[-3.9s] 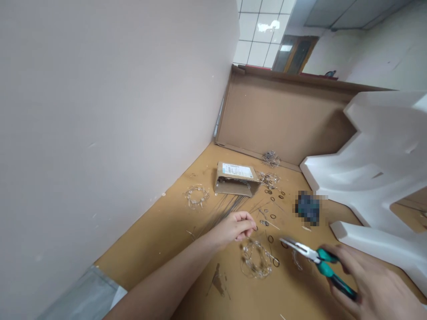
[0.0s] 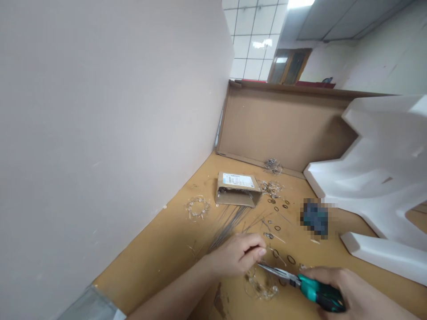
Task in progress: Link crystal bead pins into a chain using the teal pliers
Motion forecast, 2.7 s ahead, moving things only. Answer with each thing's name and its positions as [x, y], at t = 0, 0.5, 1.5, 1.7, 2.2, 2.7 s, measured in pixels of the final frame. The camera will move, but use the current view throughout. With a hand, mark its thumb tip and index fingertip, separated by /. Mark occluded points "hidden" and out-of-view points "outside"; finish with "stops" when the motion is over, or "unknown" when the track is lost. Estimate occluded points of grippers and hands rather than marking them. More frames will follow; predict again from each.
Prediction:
teal-handled pliers: [316, 274] [325, 275] [335, 283] stops
thin metal wire pin: [260, 251] [258, 252] [272, 260] [274, 270] [291, 269] [281, 281]
left hand: [263, 252]/[262, 262] [262, 242]/[256, 249] [273, 276]/[269, 278] [275, 278]/[271, 281] [273, 286]/[284, 272] [265, 278]/[271, 271]

